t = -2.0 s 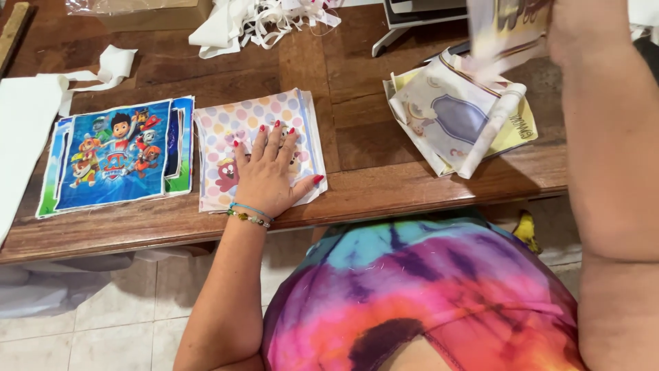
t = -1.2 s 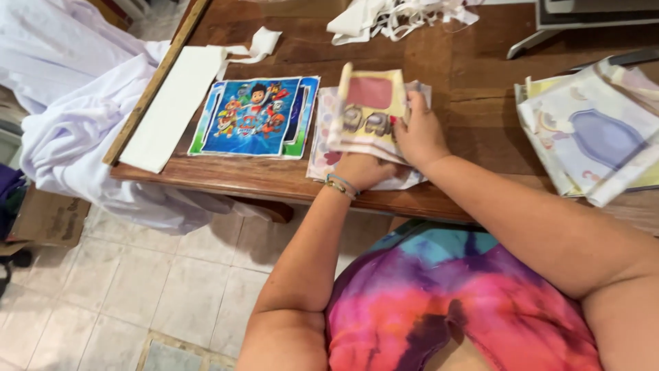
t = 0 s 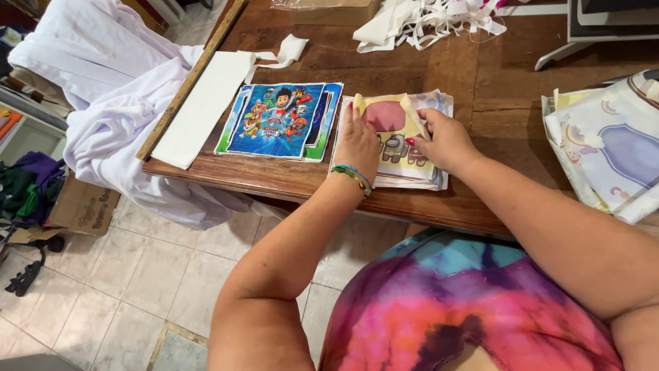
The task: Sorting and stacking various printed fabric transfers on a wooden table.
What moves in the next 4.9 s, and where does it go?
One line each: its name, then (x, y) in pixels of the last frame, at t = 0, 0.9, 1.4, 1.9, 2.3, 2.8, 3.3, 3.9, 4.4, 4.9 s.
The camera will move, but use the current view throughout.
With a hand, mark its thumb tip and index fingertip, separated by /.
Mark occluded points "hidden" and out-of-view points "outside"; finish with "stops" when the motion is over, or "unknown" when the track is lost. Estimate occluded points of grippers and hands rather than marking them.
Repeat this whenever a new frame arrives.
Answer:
left hand: (369, 143)/(368, 124) (376, 132)/(370, 116) (409, 139)/(385, 115) (410, 140)/(387, 115) (412, 140)/(385, 113) (400, 142)/(384, 113) (400, 140)/(389, 115) (391, 131)/(360, 114) (393, 137)/(363, 113) (395, 138)/(373, 113)
right hand: (410, 142)/(413, 116) (410, 140)/(413, 114) (430, 132)/(438, 102) (434, 127)/(438, 118) (443, 123)/(447, 123) (400, 143)/(399, 139) (402, 139)/(400, 121) (395, 144)/(424, 111) (395, 143)/(423, 111) (399, 148)/(425, 113)

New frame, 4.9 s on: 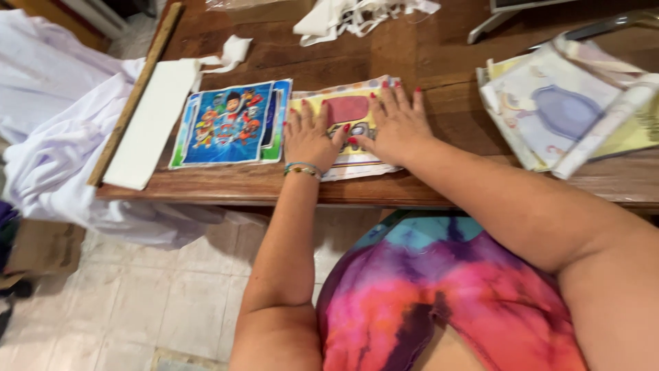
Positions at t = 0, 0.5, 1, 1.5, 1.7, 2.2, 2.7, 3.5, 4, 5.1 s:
yellow Among Us crewmates fabric transfer: (348, 126) (349, 126) (329, 124) (359, 124) (356, 126) (348, 127) stops
white fabric transfer with blue frame and rainbows: (564, 108) (564, 108) (564, 108) (564, 108) (564, 108) (564, 108) (564, 108) (564, 125) (586, 116) (422, 79)
left hand: (348, 127)/(323, 106) (348, 119)/(323, 102) (366, 110)/(359, 110) (359, 114)/(352, 99) (354, 119)/(341, 100) (367, 134)/(340, 101) stops
right hand: (353, 138)/(373, 99) (355, 139)/(373, 100) (363, 145)/(378, 102) (359, 141)/(375, 100) (356, 139)/(375, 100) (381, 157)/(388, 116) (531, 87)/(501, 73) (508, 109)/(492, 109) (627, 56)/(605, 44) (369, 112)/(372, 76)

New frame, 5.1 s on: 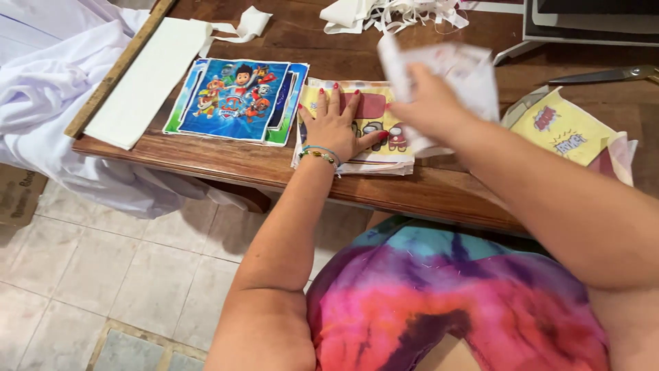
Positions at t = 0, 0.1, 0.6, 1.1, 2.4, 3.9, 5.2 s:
white fabric transfer with blue frame and rainbows: (448, 88) (395, 113) (392, 124) (350, 130) (361, 125) (361, 122) (371, 122)
left hand: (386, 133)/(356, 93) (359, 135)/(354, 101) (350, 126)/(356, 99) (308, 115)/(331, 97) (331, 101)/(312, 78) (325, 116)/(329, 100) (400, 141)/(353, 93)
right hand: (391, 110)/(399, 74) (345, 108)/(364, 90) (434, 111)/(459, 82) (397, 100)/(398, 74) (404, 103)/(395, 99) (421, 111)/(415, 108) (413, 175)/(396, 104)

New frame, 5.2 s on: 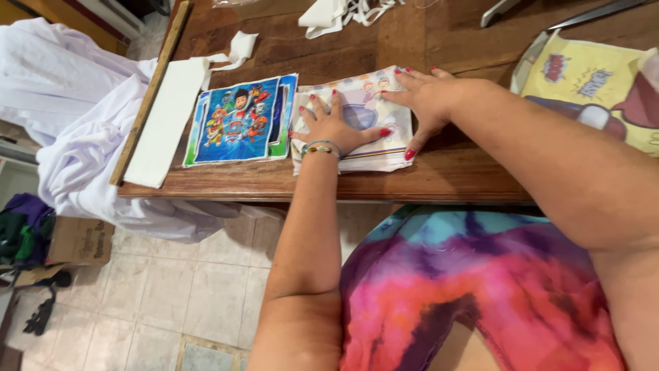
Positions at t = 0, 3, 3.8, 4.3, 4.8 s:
yellow Among Us Spider-Man fabric transfer: (592, 95) hidden (551, 78) (642, 40) outside

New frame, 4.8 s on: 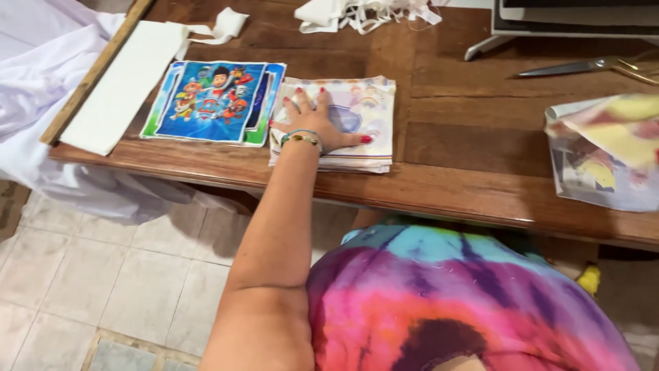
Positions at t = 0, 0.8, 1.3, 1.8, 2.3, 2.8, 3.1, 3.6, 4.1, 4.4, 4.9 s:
yellow Among Us Spider-Man fabric transfer: (616, 129) (370, 127) (339, 122) (340, 113) (339, 120) stops
left hand: (368, 140)/(322, 93) (336, 120)/(327, 94) (330, 114)/(325, 100) (307, 96)/(319, 93) (282, 112)/(277, 101) (291, 132)/(293, 122) (295, 135)/(301, 126) (313, 130)/(315, 116) (323, 114)/(321, 94) (352, 116)/(326, 90) (360, 118)/(327, 87)
right hand: (603, 148)/(620, 94) (391, 122)/(378, 109) (376, 92)/(373, 85) (368, 90)/(366, 85) (373, 91)/(371, 85) (373, 90)/(377, 81) (372, 90)/(380, 79) (370, 89)/(379, 79) (370, 89)/(379, 80) (371, 94)/(377, 71) (382, 166)/(370, 140)

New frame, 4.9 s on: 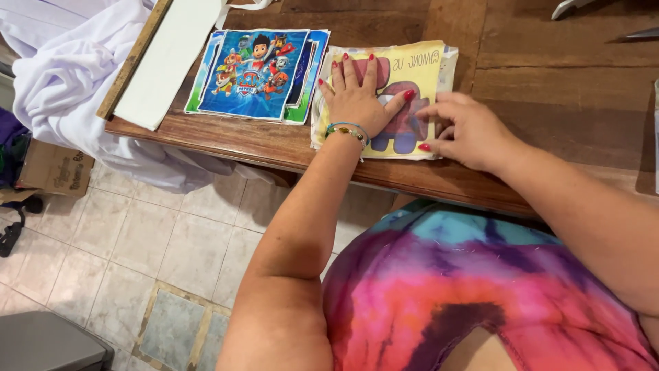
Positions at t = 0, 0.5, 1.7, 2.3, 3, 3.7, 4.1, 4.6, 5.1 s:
yellow Among Us Spider-Man fabric transfer: (384, 101) (389, 101) (415, 102) stops
purple Backyardigans fabric transfer: outside outside outside outside (637, 129) (578, 130) (588, 67) (354, 113) (376, 94)
left hand: (408, 92)/(371, 56) (413, 97)/(375, 56) (418, 100)/(376, 57) (418, 101)/(378, 60) (419, 102)/(378, 59) (418, 103)/(376, 59) (420, 101)/(377, 58) (364, 110)/(356, 90) (372, 82)/(367, 80)
right hand: (429, 148)/(418, 118) (423, 133)/(417, 105) (426, 157)/(431, 92) outside/(651, 67) outside (596, 91)/(613, 77) (637, 29)/(635, 20) (366, 96)/(372, 66) (425, 96)/(436, 40)

